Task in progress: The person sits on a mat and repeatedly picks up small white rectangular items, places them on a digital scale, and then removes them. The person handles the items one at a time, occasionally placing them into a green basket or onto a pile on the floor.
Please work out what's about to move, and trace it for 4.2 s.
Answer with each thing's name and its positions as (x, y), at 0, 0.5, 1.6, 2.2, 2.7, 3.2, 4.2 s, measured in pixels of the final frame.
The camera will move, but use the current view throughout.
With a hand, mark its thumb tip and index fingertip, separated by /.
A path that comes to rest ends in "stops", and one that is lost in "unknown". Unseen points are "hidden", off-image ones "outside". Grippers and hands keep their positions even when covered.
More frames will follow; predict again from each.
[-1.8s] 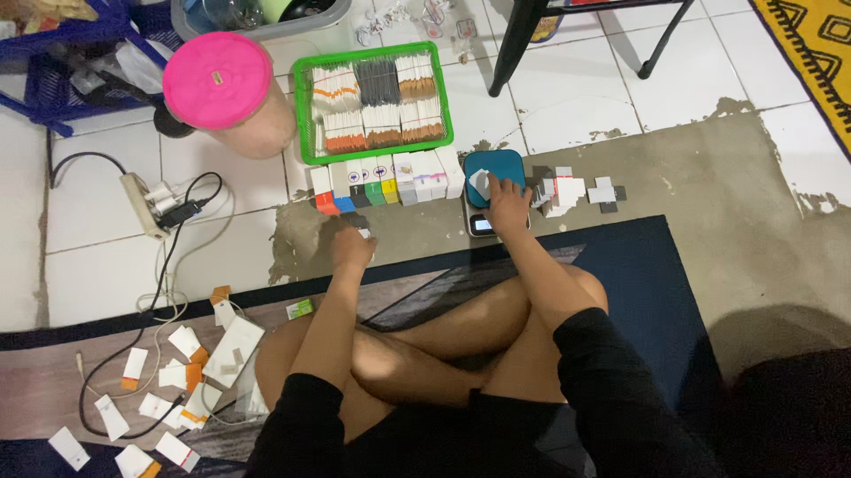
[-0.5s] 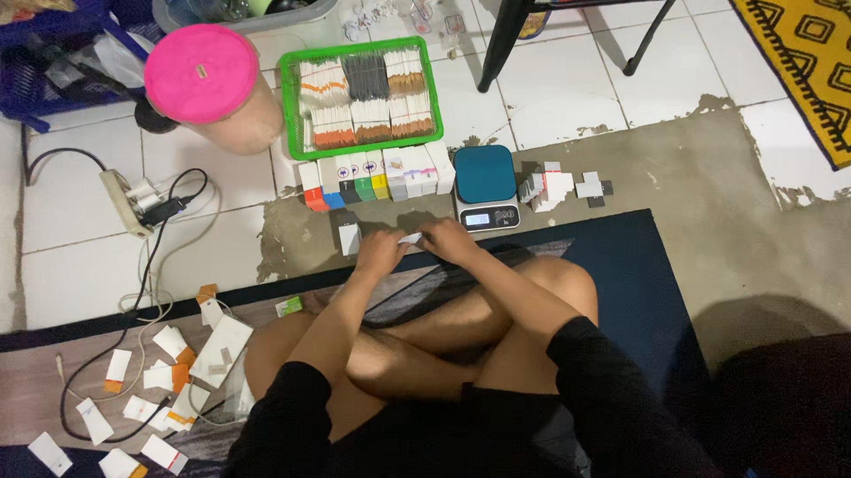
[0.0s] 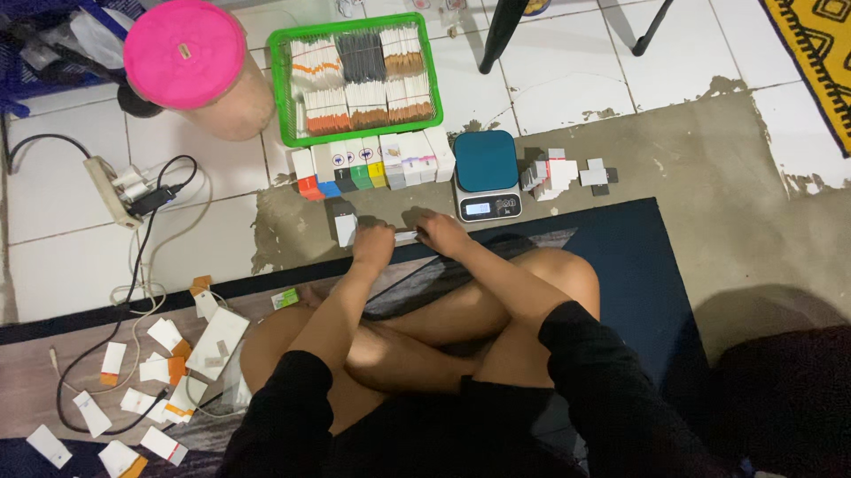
small stack of white and grey cards: (407, 235) (409, 237) (410, 236) (397, 220) (399, 216) (405, 215) (407, 209)
left hand: (390, 240)/(389, 234) (394, 240)/(391, 237) (392, 239)/(391, 241) (390, 201)/(400, 229) (403, 217)/(397, 219) (413, 229)/(407, 202) (416, 212)/(414, 210)
right hand: (419, 236)/(418, 228) (417, 235)/(418, 229) (416, 226)/(419, 227) (416, 215)/(421, 222) (400, 233)/(413, 183) (422, 213)/(420, 208) (439, 208)/(441, 198)

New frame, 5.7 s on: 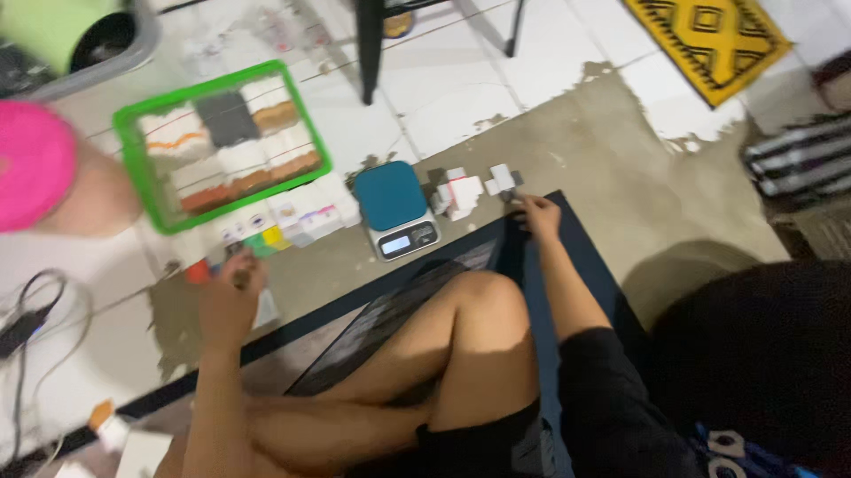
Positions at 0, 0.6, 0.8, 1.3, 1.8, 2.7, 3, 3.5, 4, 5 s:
bunch of white cards with grey ends: (263, 303) (263, 303) (263, 303) (259, 310) (247, 318) (298, 294) (302, 294) (296, 312) (260, 282) (249, 283)
left hand: (265, 271)/(254, 252) (152, 282)/(156, 281) (124, 299)/(130, 297) (96, 313)/(107, 309) (149, 314)/(143, 298) (292, 303)/(290, 296) (295, 303)/(293, 295) (282, 292)/(296, 305) (240, 273)/(244, 262) (232, 276)/(236, 265)
right hand: (518, 195)/(520, 200) (273, 288)/(259, 287) (234, 300)/(228, 290) (240, 299)/(236, 291) (236, 306)/(236, 302) (295, 280)/(288, 272) (298, 276)/(294, 271) (294, 299)/(295, 301) (398, 198)/(401, 195) (398, 198)/(395, 193)

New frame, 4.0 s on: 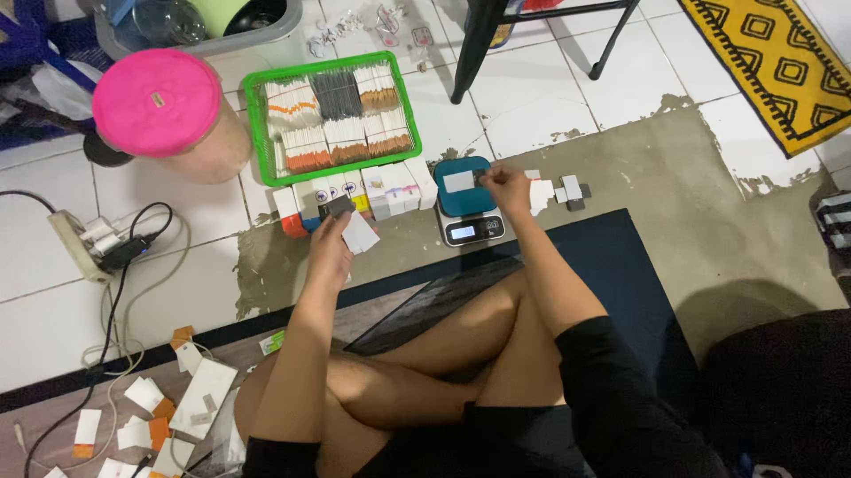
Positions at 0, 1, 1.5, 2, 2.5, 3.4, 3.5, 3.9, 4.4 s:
bunch of white cards with grey ends: (355, 228) (345, 228) (387, 240) (397, 245) (384, 251) (380, 250) (380, 252) stops
left hand: (349, 212)/(352, 204) (341, 214)/(345, 206) (391, 226)/(385, 228) (401, 229)/(398, 228) (409, 228)/(396, 228) (388, 228)/(377, 229) (389, 232)/(376, 232) (400, 240)/(394, 234) (400, 240)/(393, 231)
right hand: (484, 177)/(487, 175) (482, 178)/(479, 174) (403, 231)/(404, 225) (413, 222)/(414, 232) (445, 211)/(442, 216) (471, 202)/(472, 193) (467, 203)/(469, 191) (401, 235)/(397, 235) (396, 240)/(398, 239)

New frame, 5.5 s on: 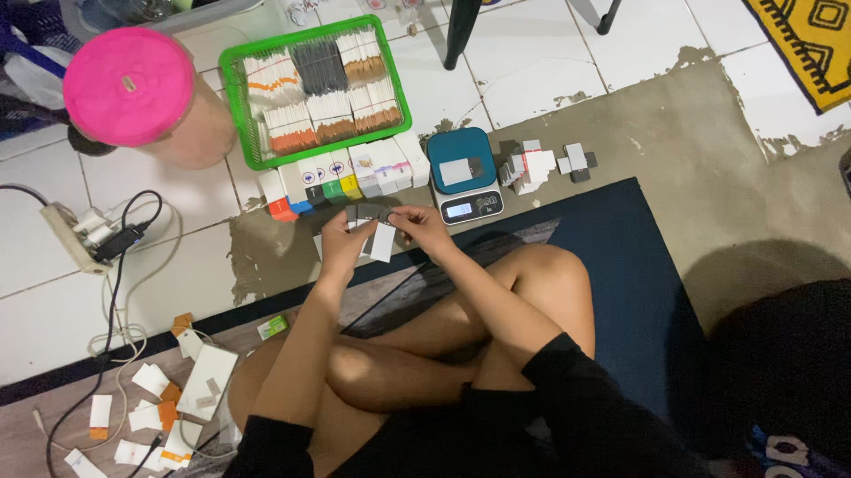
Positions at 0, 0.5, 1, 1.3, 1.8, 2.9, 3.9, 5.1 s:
small stack of white and grey cards: (460, 170) (460, 170) (460, 170) (460, 170) (460, 170) (460, 170) (454, 171) (386, 240)
bunch of white cards with grey ends: (372, 236) (375, 236) (375, 235) (365, 229) (376, 232) (322, 242) (326, 249) (312, 243)
left hand: (380, 222)/(372, 211) (384, 223)/(377, 214) (375, 221)/(362, 214) (371, 213)/(366, 210) (383, 221)/(377, 217) (313, 228)/(309, 223) (328, 236)/(302, 219) (364, 252)/(364, 246)
right hand: (390, 219)/(392, 213) (392, 216)/(392, 210) (395, 213)/(395, 213) (403, 203)/(405, 209) (400, 207)/(406, 207) (484, 144)/(488, 136) (450, 198)/(443, 152) (387, 239)/(389, 231)

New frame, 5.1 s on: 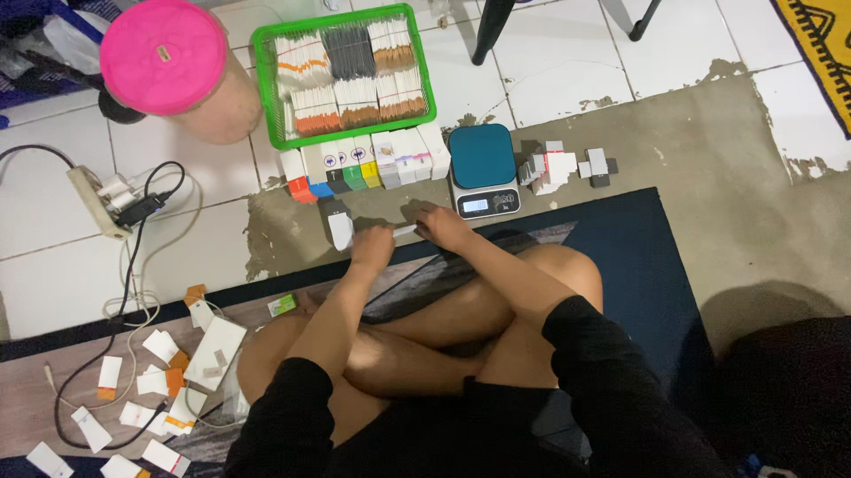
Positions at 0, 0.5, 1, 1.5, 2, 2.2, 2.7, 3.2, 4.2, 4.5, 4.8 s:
small stack of white and grey cards: (407, 230) (408, 229) (404, 217) (395, 213) (403, 210) (403, 210) (403, 205) (429, 224) (598, 165) stops
left hand: (385, 240)/(385, 234) (390, 236)/(389, 233) (389, 223)/(389, 228) (389, 210)/(383, 210) (405, 227)/(397, 195) (403, 225)/(397, 197) (400, 209)/(401, 211) (424, 225)/(424, 227) (422, 216)/(413, 204) (428, 212)/(416, 204) (354, 183)/(350, 193)
right hand: (411, 228)/(413, 220) (419, 229)/(420, 223) (421, 218)/(424, 219) (398, 233)/(405, 177) (414, 211)/(415, 205) (414, 211)/(414, 205) (420, 204)/(419, 195) (458, 230)/(458, 217) (626, 162)/(628, 158) (620, 159)/(624, 154) (627, 145)/(629, 137)

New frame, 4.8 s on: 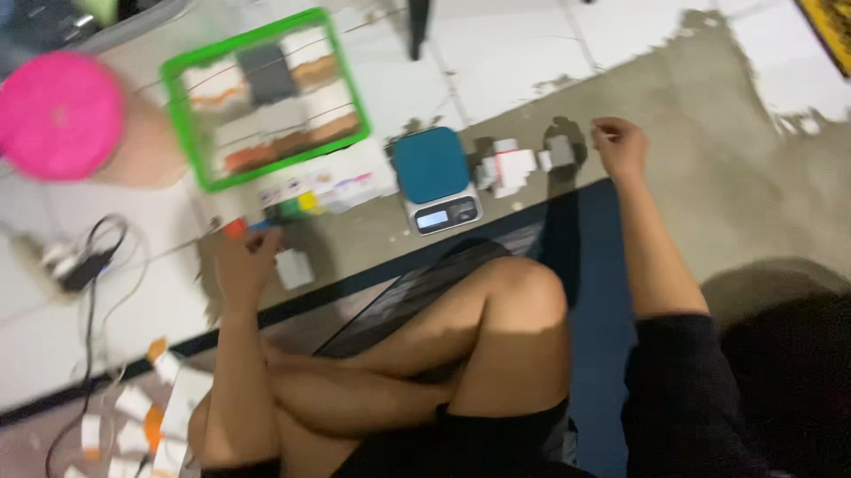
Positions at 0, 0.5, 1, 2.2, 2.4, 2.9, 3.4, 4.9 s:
white card with grey end: hidden hidden hidden (280, 269) (306, 285) (421, 191) (420, 183) (420, 183)
left hand: (281, 235)/(282, 242) (260, 263)/(257, 240) (270, 259)/(268, 249) (262, 267)/(261, 254) (282, 282)/(282, 269) (287, 247)/(282, 240) (275, 263)/(264, 274) (265, 265)/(254, 262)
right hand: (587, 137)/(588, 128) (384, 280)/(374, 275) (364, 289)/(358, 279) (374, 279)/(372, 271) (359, 296)/(360, 284) (418, 196)/(421, 190) (442, 184)/(448, 174) (431, 193)/(429, 187)

